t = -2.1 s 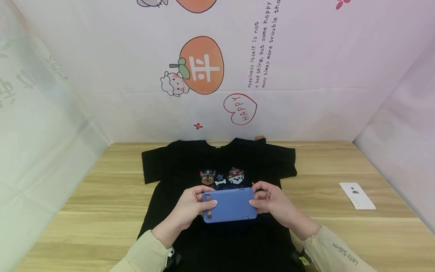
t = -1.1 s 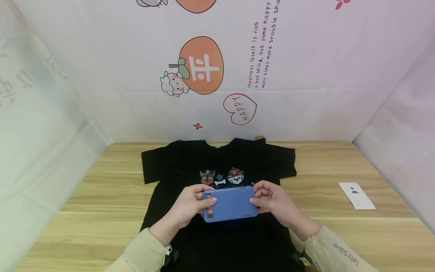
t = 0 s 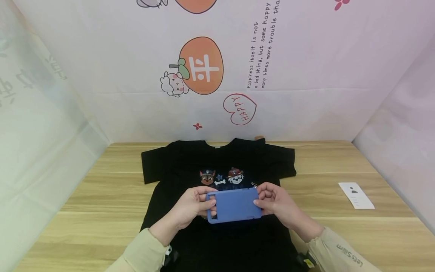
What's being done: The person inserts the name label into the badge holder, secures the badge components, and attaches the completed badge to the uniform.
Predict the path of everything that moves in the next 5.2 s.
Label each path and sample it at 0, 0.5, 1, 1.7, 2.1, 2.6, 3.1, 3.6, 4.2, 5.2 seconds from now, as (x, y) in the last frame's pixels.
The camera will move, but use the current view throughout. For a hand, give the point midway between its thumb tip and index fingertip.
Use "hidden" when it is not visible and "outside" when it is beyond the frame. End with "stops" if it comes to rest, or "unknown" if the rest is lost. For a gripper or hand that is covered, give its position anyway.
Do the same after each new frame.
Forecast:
blue badge holder frame with clear window: (230, 206) (230, 207) (228, 205) (227, 206) (225, 207) (223, 207) (222, 207) (218, 207) (205, 202) (182, 188)
solid blue badge back plate: (239, 205) (240, 205) (243, 204) (245, 204) (247, 204) (251, 204) (254, 204) (257, 204) (262, 197) (230, 190)
left hand: (223, 198) (222, 197) (220, 196) (219, 196) (218, 197) (216, 197) (215, 197) (211, 198) (198, 194) (175, 183)
right hand: (259, 197) (261, 198) (263, 197) (265, 197) (267, 197) (270, 197) (273, 198) (277, 198) (283, 191) (249, 182)

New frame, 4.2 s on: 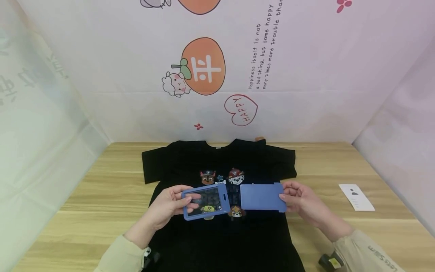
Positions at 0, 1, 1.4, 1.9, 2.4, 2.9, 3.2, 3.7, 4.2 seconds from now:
blue badge holder frame with clear window: (206, 202) (183, 188) (180, 186) (181, 186) (183, 186) (184, 189) stops
solid blue badge back plate: (263, 197) (231, 191) (221, 197) (220, 202) stops
left hand: (199, 194) (176, 183) (171, 182) (173, 182) (175, 182) (177, 184) stops
right hand: (284, 192) (250, 183) (237, 186) (232, 188) (232, 186) (234, 186) (233, 187) (234, 187) (237, 184)

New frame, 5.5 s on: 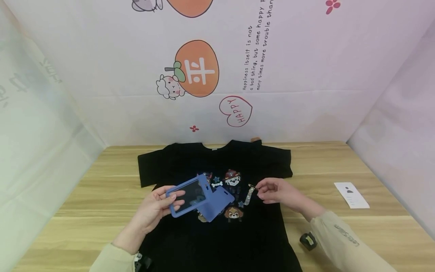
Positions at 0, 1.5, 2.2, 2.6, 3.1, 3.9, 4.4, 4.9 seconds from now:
blue badge holder frame with clear window: (189, 196) (195, 198) (196, 199) stops
left hand: (183, 191) (189, 193) stops
right hand: (262, 192) (326, 186) (354, 187) (353, 190) (352, 192) (350, 192) (349, 190) (341, 191)

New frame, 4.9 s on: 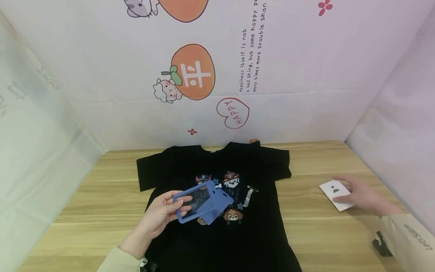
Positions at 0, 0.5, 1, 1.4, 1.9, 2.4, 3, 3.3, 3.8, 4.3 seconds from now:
blue badge holder frame with clear window: (196, 202) (196, 202) (199, 203) (203, 204) (207, 203) (213, 203) (219, 202) (223, 203) (228, 203) (229, 203)
white name label card: (338, 195) (323, 190) (305, 189) (295, 191) (280, 195) (276, 197) (266, 201) (264, 196) (258, 191) (254, 189)
left hand: (190, 196) (190, 197) (193, 198) (196, 198) (200, 198) (205, 197) (212, 197) (215, 198) (220, 198) (221, 198)
right hand: (338, 189) (323, 182) (307, 181) (296, 183) (284, 185) (280, 189) (272, 192) (270, 189) (266, 186) (263, 185)

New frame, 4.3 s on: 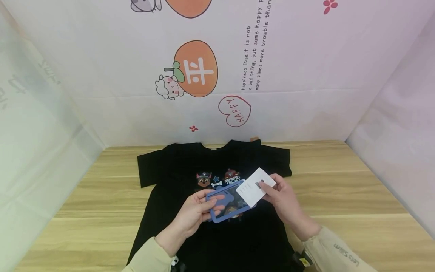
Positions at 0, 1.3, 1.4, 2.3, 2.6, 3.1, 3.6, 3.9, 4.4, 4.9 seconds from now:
white name label card: (256, 187) (261, 189) (262, 186) (259, 186) (256, 186) (250, 191) (243, 195) (240, 197) (237, 200) (235, 201)
right hand: (265, 183) (273, 189) (273, 187) (274, 181) (270, 181) (263, 185) (257, 188) (253, 190) (249, 192) (247, 193)

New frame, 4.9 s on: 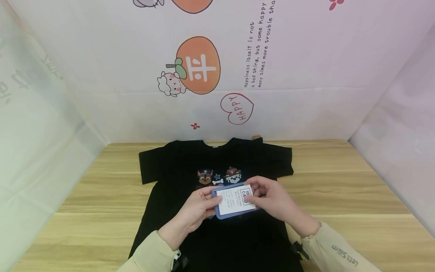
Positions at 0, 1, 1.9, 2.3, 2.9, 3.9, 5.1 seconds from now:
blue badge holder frame with clear window: (237, 200) (236, 201) (235, 204) (223, 198) (195, 188) (180, 191) (185, 194)
white name label card: (236, 199) (234, 201) (231, 204) (219, 197) (193, 189) (178, 192) (183, 194)
right hand: (248, 192) (251, 189) (249, 191) (247, 186) (247, 180) (228, 188) (227, 192)

